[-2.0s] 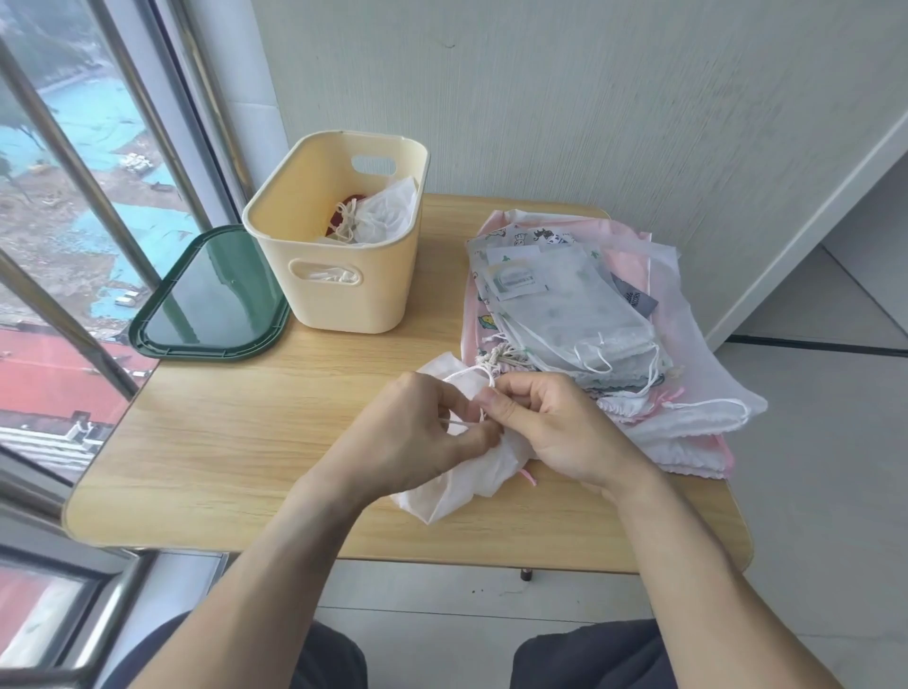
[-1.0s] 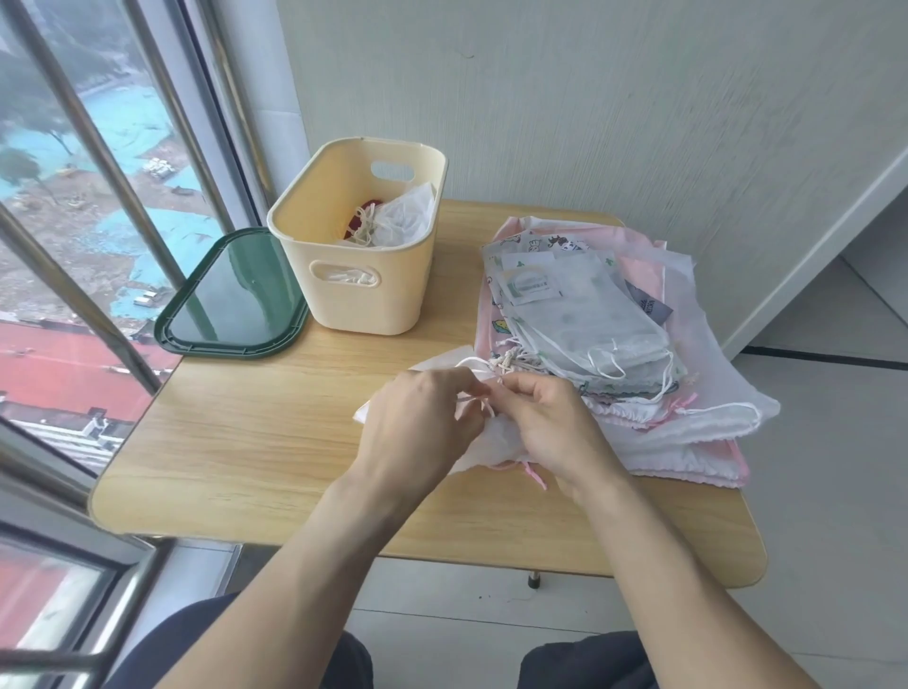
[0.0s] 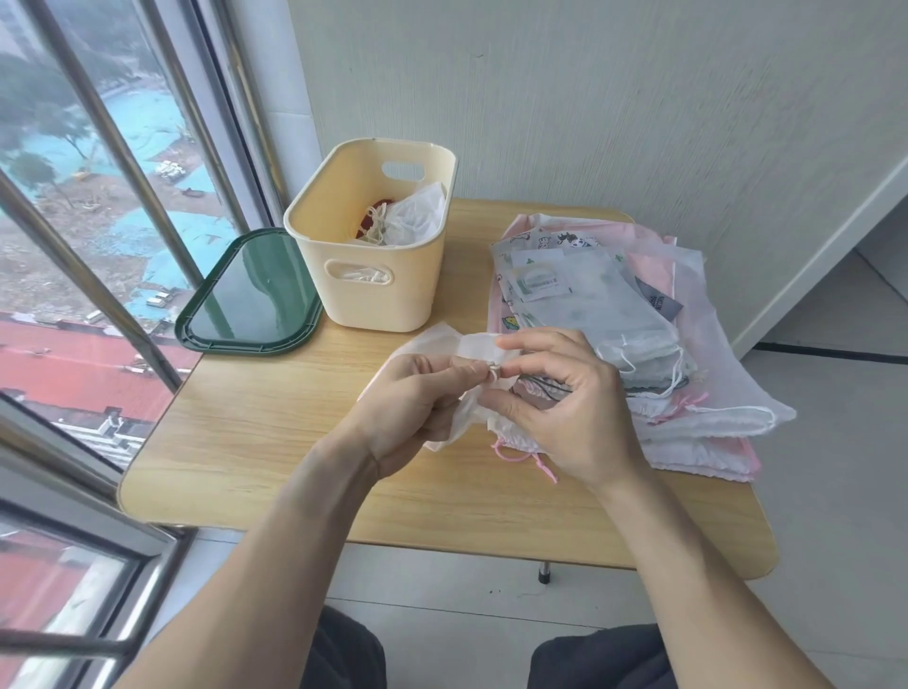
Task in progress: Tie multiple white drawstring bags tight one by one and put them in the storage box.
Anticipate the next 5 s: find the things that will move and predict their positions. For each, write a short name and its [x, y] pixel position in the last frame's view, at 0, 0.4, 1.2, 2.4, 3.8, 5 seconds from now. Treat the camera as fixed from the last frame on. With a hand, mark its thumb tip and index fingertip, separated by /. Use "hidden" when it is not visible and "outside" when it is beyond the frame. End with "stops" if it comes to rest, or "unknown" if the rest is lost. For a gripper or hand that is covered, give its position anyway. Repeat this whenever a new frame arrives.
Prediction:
white drawstring bag: [443, 358] [436, 355] [433, 357] [435, 360] [420, 365] [422, 389]
left hand: [486, 372]/[489, 390] [482, 372]/[490, 392] [490, 379]/[480, 396] [493, 401]/[492, 400] [461, 358]/[465, 392] [499, 397]/[486, 434]
right hand: [482, 393]/[497, 373] [481, 387]/[497, 368] [495, 388]/[514, 393] [491, 408]/[491, 389] [491, 425]/[501, 429] [490, 427]/[500, 425]

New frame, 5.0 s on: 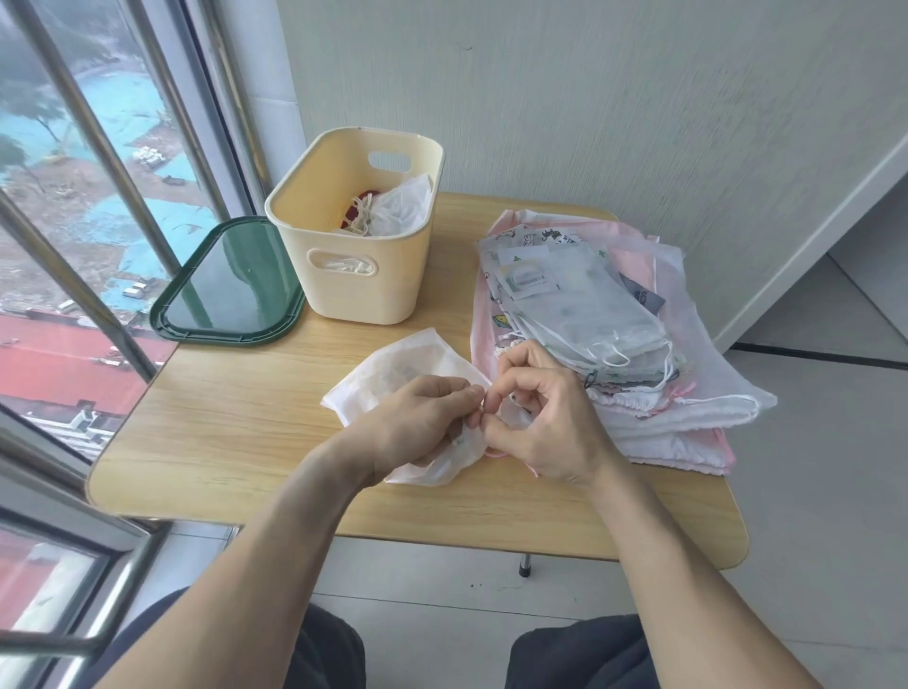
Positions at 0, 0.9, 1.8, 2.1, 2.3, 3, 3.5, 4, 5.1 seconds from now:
white drawstring bag: [404, 381] [404, 389] [408, 375] [410, 372] [408, 376] [371, 375] [377, 390] [375, 381] [412, 441]
left hand: [482, 390]/[468, 426] [466, 363]/[456, 382] [474, 389]/[468, 403] [478, 378]/[467, 390] [473, 380]/[463, 389] [461, 359]/[459, 384] [447, 354]/[443, 371] [454, 359]/[440, 380] [433, 344]/[427, 373]
right hand: [473, 420]/[482, 418] [481, 398]/[488, 395] [466, 420]/[464, 422] [482, 413]/[483, 413] [476, 413]/[482, 416] [490, 370]/[496, 357] [484, 409]/[495, 418] [486, 425]/[517, 454] [515, 417]/[531, 443]

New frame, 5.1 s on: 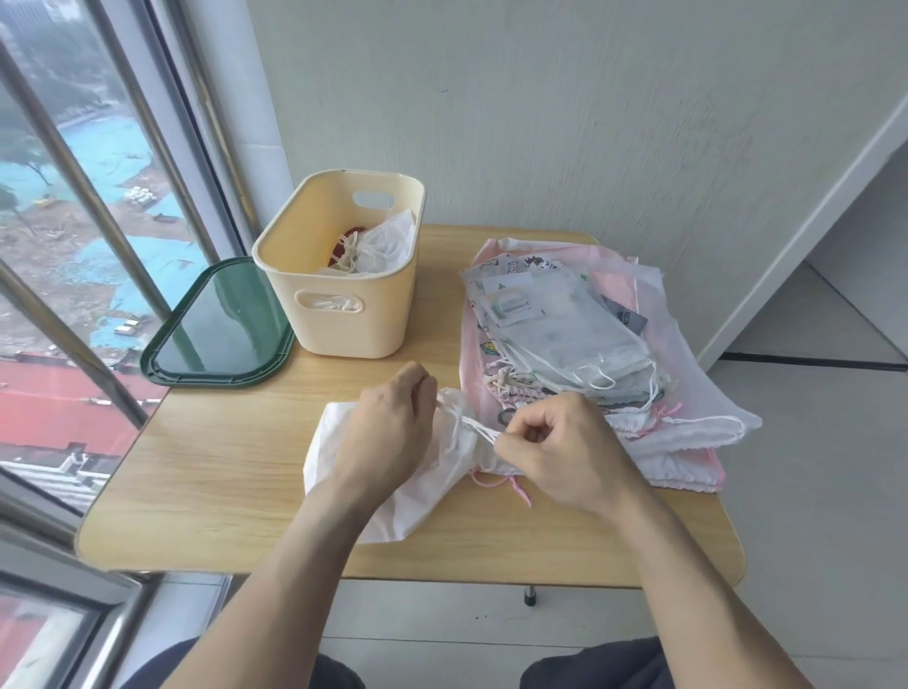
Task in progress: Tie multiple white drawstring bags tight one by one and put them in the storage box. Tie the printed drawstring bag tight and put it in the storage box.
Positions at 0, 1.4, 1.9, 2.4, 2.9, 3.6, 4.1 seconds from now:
white drawstring bag: [404, 476] [448, 389] [441, 374] [343, 204] [359, 253] [351, 262] [346, 268]
left hand: [421, 377]/[416, 407] [416, 365]/[397, 373] [422, 354]/[379, 294] [322, 197]/[295, 167] [344, 266]/[346, 250] [436, 184]/[453, 177] [580, 394]/[589, 370]
right hand: [505, 446]/[522, 472] [469, 404]/[492, 337] [449, 397]/[476, 325] [492, 374]/[513, 339] [469, 388]/[491, 344] [598, 346]/[596, 329] [627, 393]/[606, 360]

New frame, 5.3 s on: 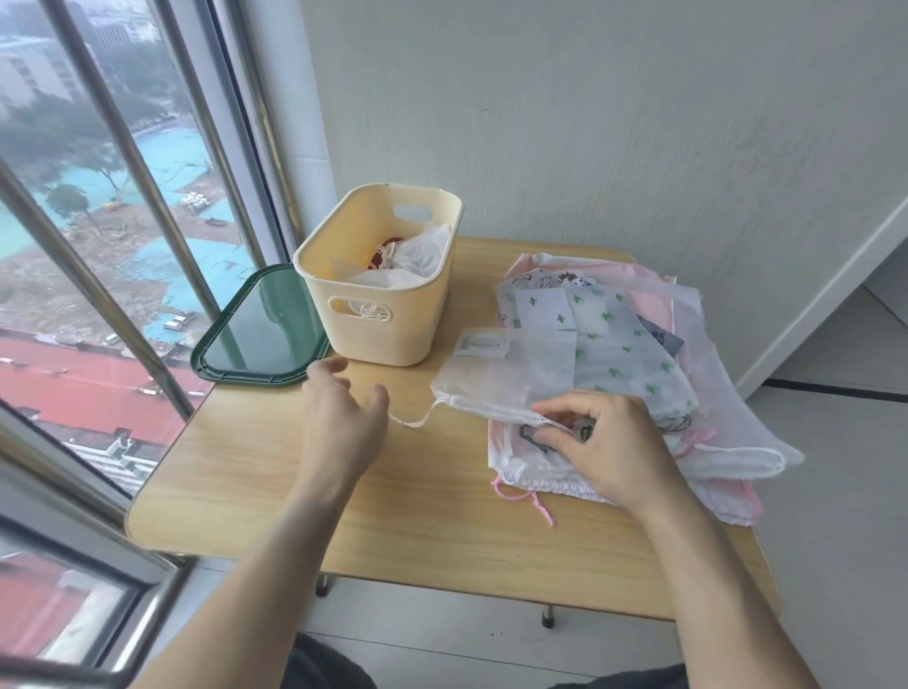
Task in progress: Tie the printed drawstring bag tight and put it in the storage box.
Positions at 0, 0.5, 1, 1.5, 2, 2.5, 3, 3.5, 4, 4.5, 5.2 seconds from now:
white drawstring bag with label: [506, 372] [505, 371] [506, 373] [481, 384] [472, 414] [478, 415] [484, 418] [477, 415] [470, 427] [474, 438] [455, 415]
left hand: [376, 387]/[348, 361] [415, 387]/[434, 379] [392, 375]/[387, 404] [347, 330]/[342, 357] [411, 375]/[395, 413] [427, 396]/[409, 427] [447, 414]/[446, 401] [462, 440]/[463, 443] [446, 415]/[426, 448] [475, 474]/[460, 490] [462, 419]/[456, 440]
right hand: [534, 434]/[531, 410] [538, 414]/[530, 406] [587, 374]/[589, 415] [618, 352]/[639, 410] [516, 404]/[557, 446] [509, 412]/[545, 453] [511, 409]/[537, 444] [476, 463]/[492, 466] [454, 495]/[474, 494] [468, 353]/[446, 358] [464, 436]/[480, 463]

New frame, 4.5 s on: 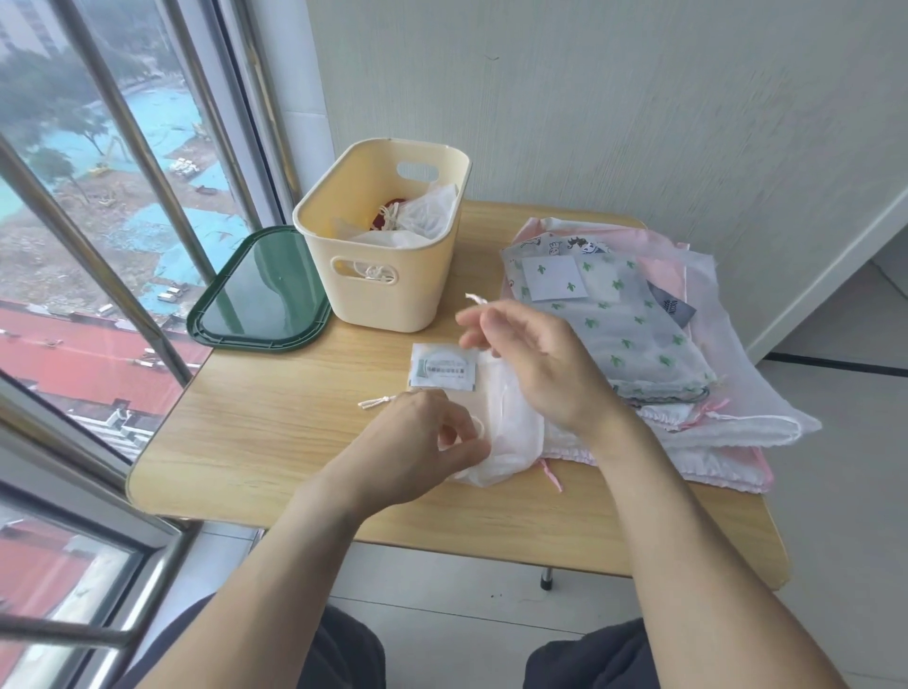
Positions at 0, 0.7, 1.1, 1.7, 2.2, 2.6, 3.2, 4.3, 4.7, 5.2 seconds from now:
white drawstring bag with label: [482, 405] [462, 382] [456, 377] [468, 388] [469, 413] [455, 411] [470, 425] [469, 411] [447, 415] [401, 409]
left hand: [486, 440]/[470, 457] [472, 385]/[466, 406] [485, 370]/[502, 360] [508, 384]/[504, 392] [462, 349]/[465, 350] [497, 368]/[498, 373] [490, 408]/[475, 431] [489, 384]/[505, 396] [475, 383]/[460, 412] [452, 362]/[445, 387]
right hand: [480, 316]/[456, 321] [473, 402]/[490, 430] [490, 386]/[471, 389] [491, 360]/[479, 403] [487, 365]/[477, 397] [489, 366]/[491, 405] [487, 355]/[472, 373] [480, 349]/[466, 356] [468, 411]/[470, 343] [455, 379]/[460, 357]

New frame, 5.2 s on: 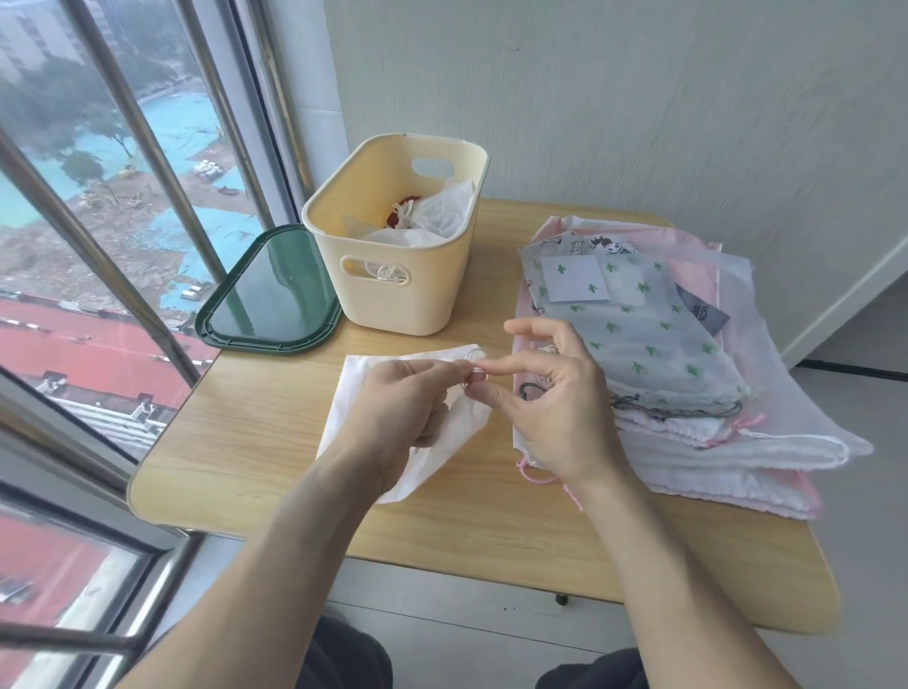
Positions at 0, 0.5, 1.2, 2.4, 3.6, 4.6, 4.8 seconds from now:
white drawstring bag with label: [411, 419] [399, 423] [404, 418] [430, 388] [346, 410] [415, 448] [409, 447]
left hand: [467, 369]/[458, 398] [466, 368]/[472, 392] [504, 407]/[481, 399] [415, 351]/[416, 367] [444, 359]/[461, 385] [482, 374]/[469, 427] [484, 374]/[469, 429]
right hand: [469, 388]/[475, 365] [481, 394]/[499, 397] [540, 364]/[536, 303] [503, 368]/[499, 377] [481, 392]/[471, 398] [489, 414]/[495, 406] [487, 411]/[489, 406]

